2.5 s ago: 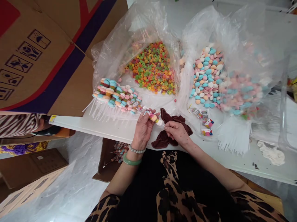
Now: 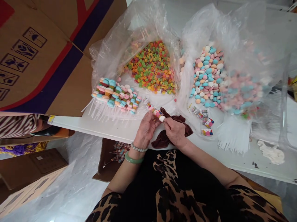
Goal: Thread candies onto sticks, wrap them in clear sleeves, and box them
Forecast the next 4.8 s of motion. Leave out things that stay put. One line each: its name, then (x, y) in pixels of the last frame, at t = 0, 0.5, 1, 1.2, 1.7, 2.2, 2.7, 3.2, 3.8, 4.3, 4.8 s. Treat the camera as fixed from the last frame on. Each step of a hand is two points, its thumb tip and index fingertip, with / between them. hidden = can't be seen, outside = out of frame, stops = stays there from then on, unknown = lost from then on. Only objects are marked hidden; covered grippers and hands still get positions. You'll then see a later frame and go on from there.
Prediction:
candy skewer in a clear printed sleeve: (155, 112) (155, 111) (150, 113) (151, 114) (151, 115) (151, 113) (155, 110) (151, 110) (149, 108) (154, 112) (152, 113)
left hand: (153, 110)/(156, 111) (159, 113)/(160, 115) (150, 108)/(154, 109) (150, 109)/(156, 110) (153, 109)/(157, 112) (152, 108)/(158, 109) (159, 114)/(162, 113) (154, 113)/(157, 113) (158, 119)/(157, 116) (159, 120)/(157, 122) (159, 120)/(157, 123)

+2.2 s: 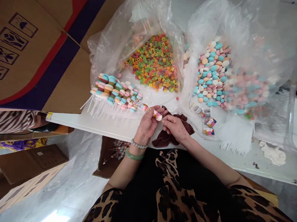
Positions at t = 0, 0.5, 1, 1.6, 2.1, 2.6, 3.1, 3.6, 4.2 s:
candy skewer in a clear printed sleeve: (152, 112) (156, 109) (152, 109) (150, 106) (155, 110) (153, 112) (155, 109) (151, 116) (163, 121)
left hand: (153, 107)/(159, 108) (160, 113)/(163, 112) (156, 112)/(158, 112) (159, 119)/(158, 115) (159, 119)/(158, 121) (160, 119)/(157, 122) (162, 125)/(162, 127) (153, 115)/(157, 115) (170, 131)/(161, 126)
right hand: (162, 120)/(163, 125) (163, 117)/(165, 122) (163, 123)/(163, 127) (166, 123)/(164, 126) (162, 122)/(164, 124) (161, 120)/(163, 123) (161, 117)/(164, 121) (158, 125)/(159, 127) (172, 140)/(169, 139)

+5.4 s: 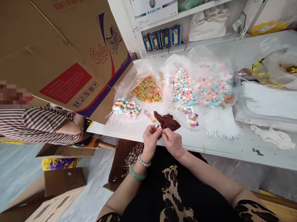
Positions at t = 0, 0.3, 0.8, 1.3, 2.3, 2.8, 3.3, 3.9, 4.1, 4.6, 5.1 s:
candy skewer in a clear printed sleeve: (153, 120) (152, 119) (154, 120) (152, 121) (149, 121) (143, 125) (147, 120) (145, 119) (148, 121) (160, 120) (148, 118)
left hand: (161, 127)/(157, 128) (157, 127)/(156, 127) (155, 127)/(156, 129) (159, 130)/(159, 134) (158, 128)/(159, 127) (156, 125)/(158, 123) (154, 127)/(155, 132) (155, 124)/(157, 122) (156, 129)/(159, 125) (158, 130)/(158, 136) (146, 126)/(146, 130)
right hand: (163, 132)/(162, 136) (162, 132)/(161, 134) (163, 130)/(161, 132) (161, 127)/(161, 130) (159, 132)/(157, 134) (156, 127)/(156, 129) (155, 131)/(157, 136) (155, 128)/(155, 131) (154, 129)/(157, 134) (154, 121)/(156, 123) unknown

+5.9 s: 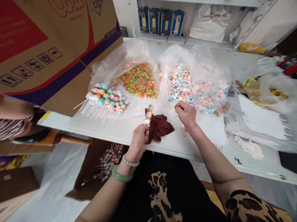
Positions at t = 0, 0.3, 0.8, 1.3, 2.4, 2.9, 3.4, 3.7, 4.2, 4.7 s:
candy skewer in a clear printed sleeve: (148, 116) (154, 117) (154, 118) (153, 119) (142, 113) (137, 149) hidden hidden hidden hidden
gold twist tie: (177, 108) (153, 128) (148, 130) (148, 131) (143, 121) (142, 148) hidden hidden hidden hidden
clear printed sleeve: hidden hidden hidden hidden hidden (187, 120) (184, 114) (186, 121) (150, 128) (125, 127)
left hand: (149, 126)/(148, 130) (154, 126)/(151, 134) (151, 129)/(149, 135) (148, 128)/(145, 136) (144, 122)/(143, 120) (140, 156)/(140, 155) unknown
right hand: (176, 108)/(173, 111) (154, 125)/(154, 131) (151, 130)/(145, 131) (150, 131)/(152, 127) (141, 118)/(144, 124) (140, 145)/(142, 149) (182, 123)/(182, 120) (188, 121)/(188, 120) (154, 131)/(157, 133) (139, 127)/(144, 131)

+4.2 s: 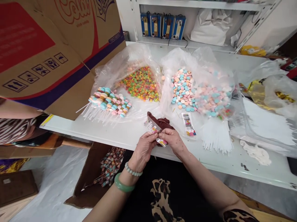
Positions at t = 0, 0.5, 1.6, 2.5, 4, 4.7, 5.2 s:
clear printed sleeve: (155, 133) (129, 132) (100, 133) (90, 131) (129, 122) (131, 128) (131, 130)
pastel candy skewer: hidden hidden hidden (139, 116) (146, 131) (137, 128) (136, 130)
left hand: (160, 133)/(159, 132) (141, 129)/(141, 131) (103, 126)/(110, 129) (105, 128)/(106, 128) (134, 121)/(138, 121) (146, 132)/(149, 133) (149, 133)/(149, 134)
right hand: (158, 135)/(161, 137) (142, 131)/(147, 134) (122, 130)/(125, 132) (145, 121)/(145, 121) (156, 138)/(156, 141) (148, 137)/(148, 139) (151, 137)/(147, 133)

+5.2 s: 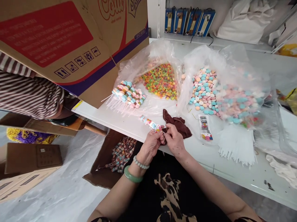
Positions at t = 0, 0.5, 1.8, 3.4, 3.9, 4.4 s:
clear printed sleeve: (151, 124) (152, 122) (154, 124) (169, 121) (166, 168) (164, 140)
pastel candy skewer: (152, 125) (152, 123) (154, 125) (169, 121) (166, 168) (164, 140)
left hand: (165, 130)/(164, 130) (158, 124)/(163, 127) (165, 133)/(164, 138) (166, 127)/(164, 135) (161, 156)/(158, 156) (152, 123)/(165, 132)
right hand: (166, 134)/(161, 129) (164, 136)/(159, 135) (163, 134)/(164, 136) (165, 130)/(167, 128) (165, 155)/(160, 154) (160, 132)/(161, 139)

